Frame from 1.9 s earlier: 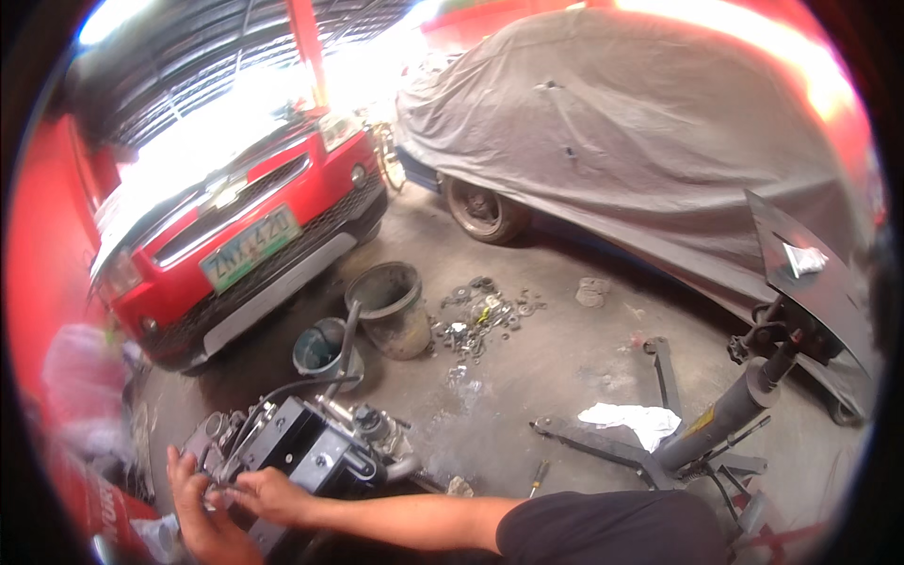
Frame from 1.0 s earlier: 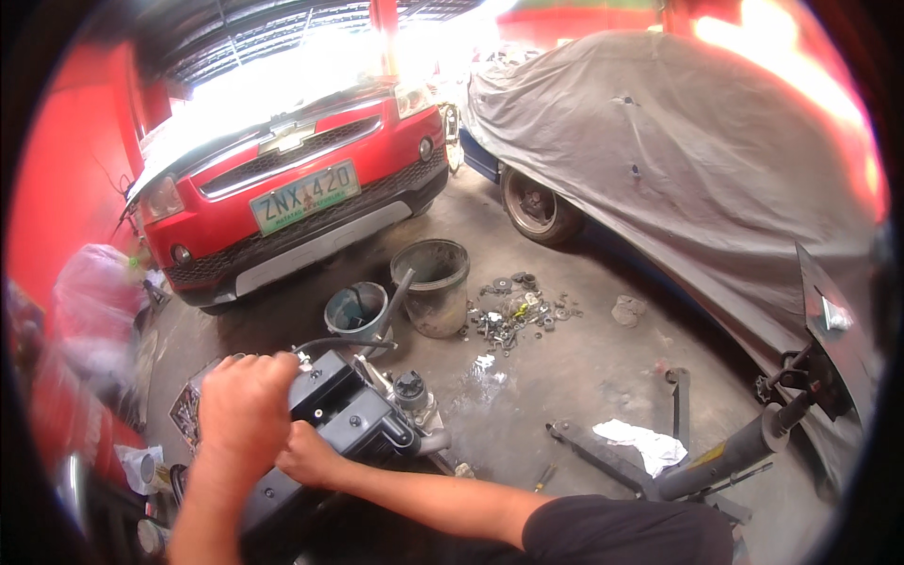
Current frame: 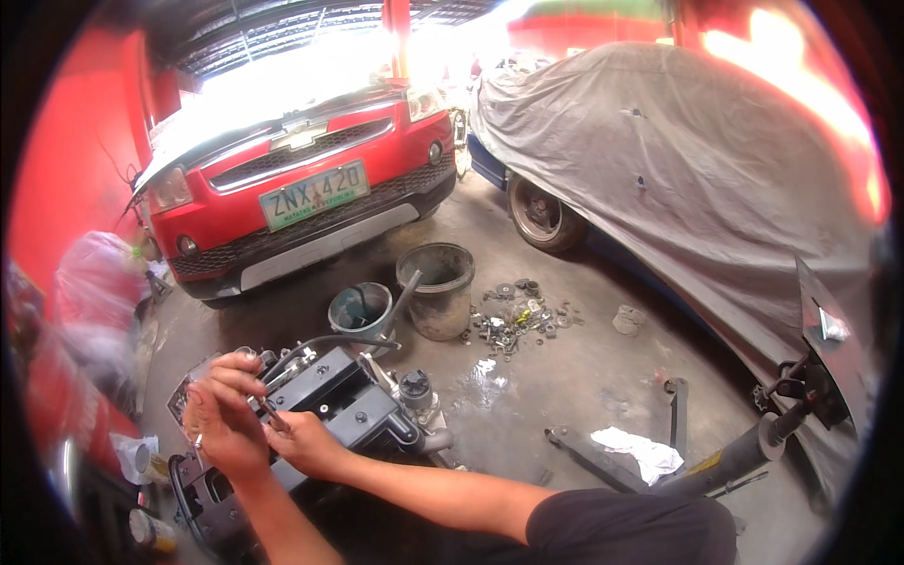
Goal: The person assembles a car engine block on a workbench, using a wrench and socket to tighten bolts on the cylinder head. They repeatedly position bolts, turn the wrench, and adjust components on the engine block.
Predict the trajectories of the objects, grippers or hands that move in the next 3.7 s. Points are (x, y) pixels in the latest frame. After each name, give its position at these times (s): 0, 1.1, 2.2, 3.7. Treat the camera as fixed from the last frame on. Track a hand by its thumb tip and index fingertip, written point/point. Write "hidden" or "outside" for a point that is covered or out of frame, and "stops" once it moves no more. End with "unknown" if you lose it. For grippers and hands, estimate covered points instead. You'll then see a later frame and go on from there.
metal socket wrench with long extension: (266, 410) (258, 411) (251, 404) (251, 382)
left hand: (186, 393)/(241, 410) (240, 415)/(221, 396) (225, 408)/(215, 397) (224, 397)/(212, 400)
right hand: (265, 428)/(272, 435) (264, 428)/(272, 432) (265, 408)/(266, 429) (275, 406)/(286, 431)

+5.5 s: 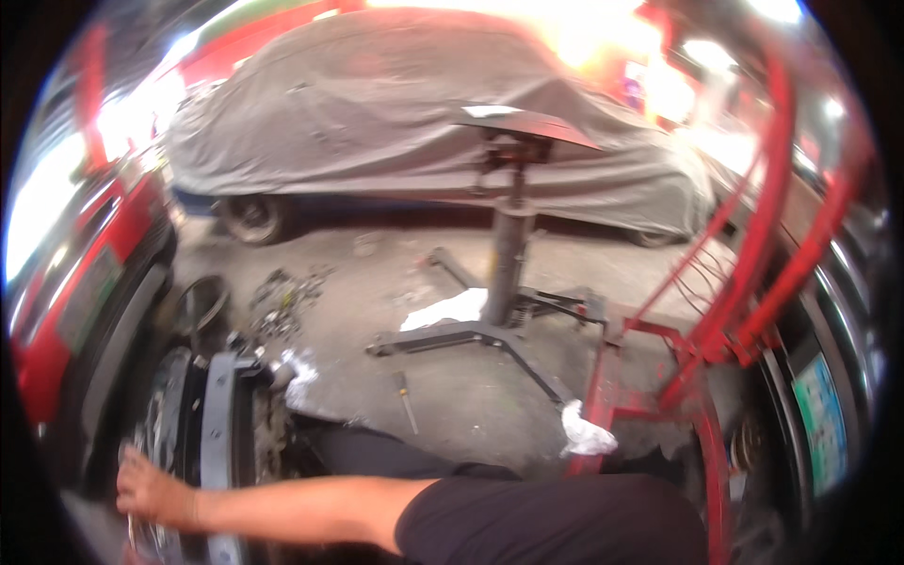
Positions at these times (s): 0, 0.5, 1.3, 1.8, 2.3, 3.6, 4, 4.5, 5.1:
metal socket wrench with long extension: (131, 520) hidden (126, 560) hidden hidden hidden hidden hidden hidden
right hand: (137, 518)/(131, 511) (155, 535)/(109, 500) outside unknown

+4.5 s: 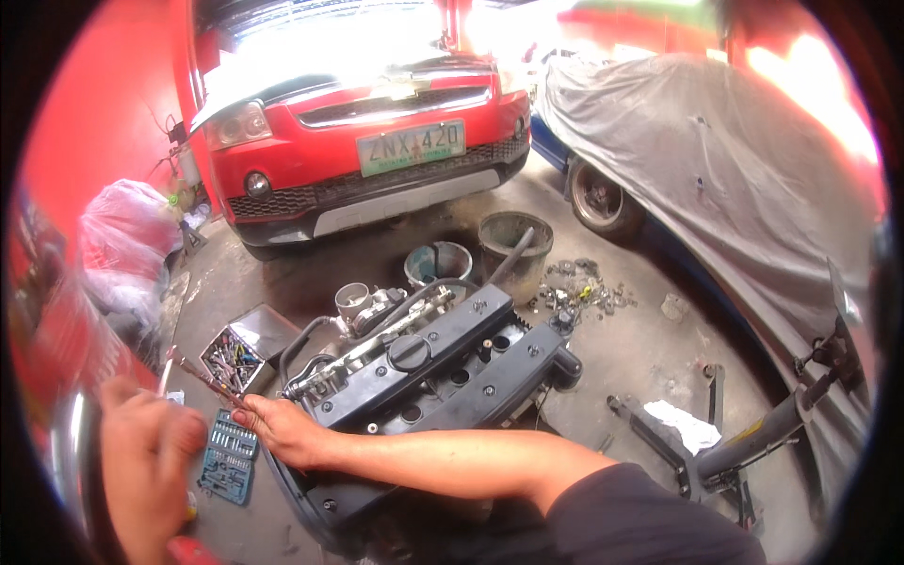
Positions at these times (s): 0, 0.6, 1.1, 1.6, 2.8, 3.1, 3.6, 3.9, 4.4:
metal socket wrench with long extension: (198, 374) (192, 377) (188, 379) (207, 352) (199, 365) (202, 372) (199, 352) (197, 360) (210, 388)
left hand: (186, 405)/(183, 419) (266, 437)/(240, 409) (175, 328)/(179, 350) (142, 418)/(142, 422) (181, 424)/(173, 423) (203, 319)/(206, 331) (161, 407)/(161, 370) (151, 316)/(171, 328) (201, 408)/(190, 372)
right hand: (238, 415)/(239, 411) (240, 409)/(239, 417) (223, 415)/(232, 419) (223, 404)/(232, 411) (220, 402)/(229, 408) (219, 406)/(229, 408) (221, 397)/(232, 402) (221, 403)/(233, 408) (220, 407)/(231, 408)

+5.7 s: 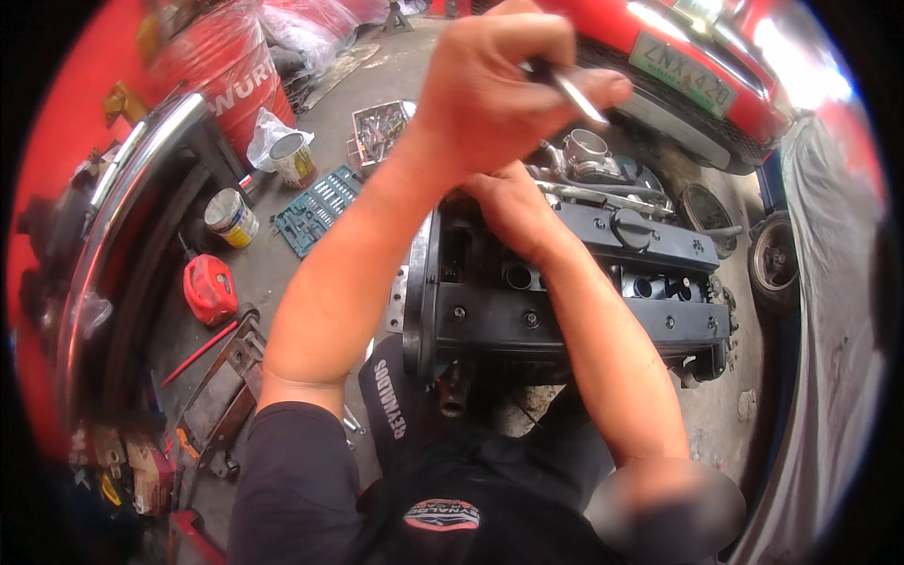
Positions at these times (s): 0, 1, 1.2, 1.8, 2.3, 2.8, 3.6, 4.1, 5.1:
metal socket wrench with long extension: (565, 88) (535, 100) (518, 115) (470, 160) (410, 44) (479, 14) (812, 276) (791, 257) (761, 308)
left hand: (598, 88)/(559, 98) (599, 123)/(520, 51) (511, 73)/(469, 52) (428, 60)/(441, 44) (381, 66)/(397, 50) (467, 53)/(470, 16) (797, 296)/(806, 267) (799, 188)/(777, 175) (837, 294)/(803, 242)
right hand: (442, 163)/(431, 166) (441, 149)/(434, 153) (444, 151)/(436, 169) (455, 19)/(437, 56) (419, 14)/(396, 66) (474, 36)/(440, 37) (798, 273)/(779, 257) (790, 264)/(768, 267) (794, 264)/(779, 252)

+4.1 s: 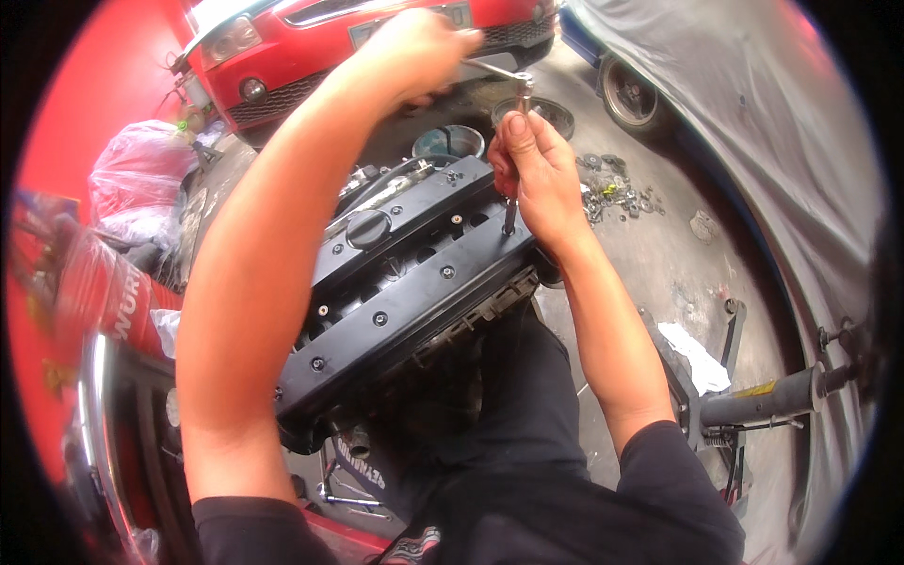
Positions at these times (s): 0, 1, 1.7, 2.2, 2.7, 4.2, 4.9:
metal socket wrench with long extension: (523, 102) (514, 182) (493, 215) (495, 221) (494, 210) (492, 207) (532, 106)
left hand: (473, 40)/(457, 51) (562, 81)/(492, 83) (678, 106)/(595, 121) (644, 130)/(588, 116) (624, 85)/(547, 102) (599, 108)/(522, 114) (473, 84)/(478, 63)
right hand: (509, 113)/(495, 139) (527, 106)/(505, 112) (507, 129)/(505, 129) (510, 132)/(504, 128) (475, 98)/(474, 130) (467, 135)/(471, 137) (495, 108)/(500, 154)

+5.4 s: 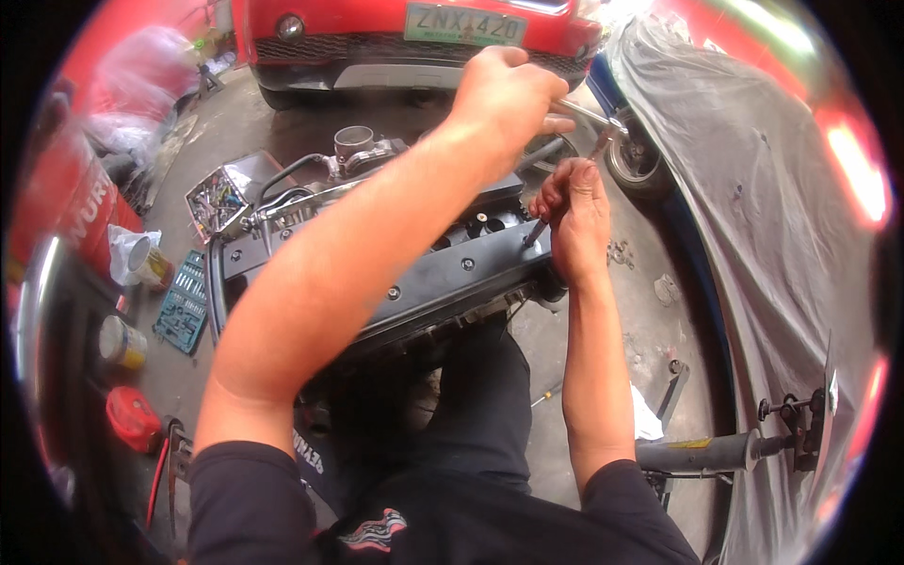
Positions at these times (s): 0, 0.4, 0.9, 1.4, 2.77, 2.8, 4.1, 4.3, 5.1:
metal socket wrench with long extension: (602, 144) (612, 129) (585, 159) hidden (512, 149) (486, 143) (133, 258) (140, 254) (172, 236)
left hand: (554, 80)/(534, 62) (585, 86)/(614, 103) (610, 83)/(618, 107) (637, 164)/(640, 144) (509, 109)/(510, 92) (489, 107)/(493, 86) (169, 159)/(189, 120) (239, 275)/(260, 216) (119, 240)/(108, 258)
right hand: (593, 165)/(558, 179) (554, 192)/(537, 211) (572, 188)/(545, 202) (538, 225)/(545, 205) (486, 178)/(464, 183) (454, 181)/(430, 185) (128, 306)/(152, 321) (138, 310)/(160, 319) (195, 246)/(205, 276)

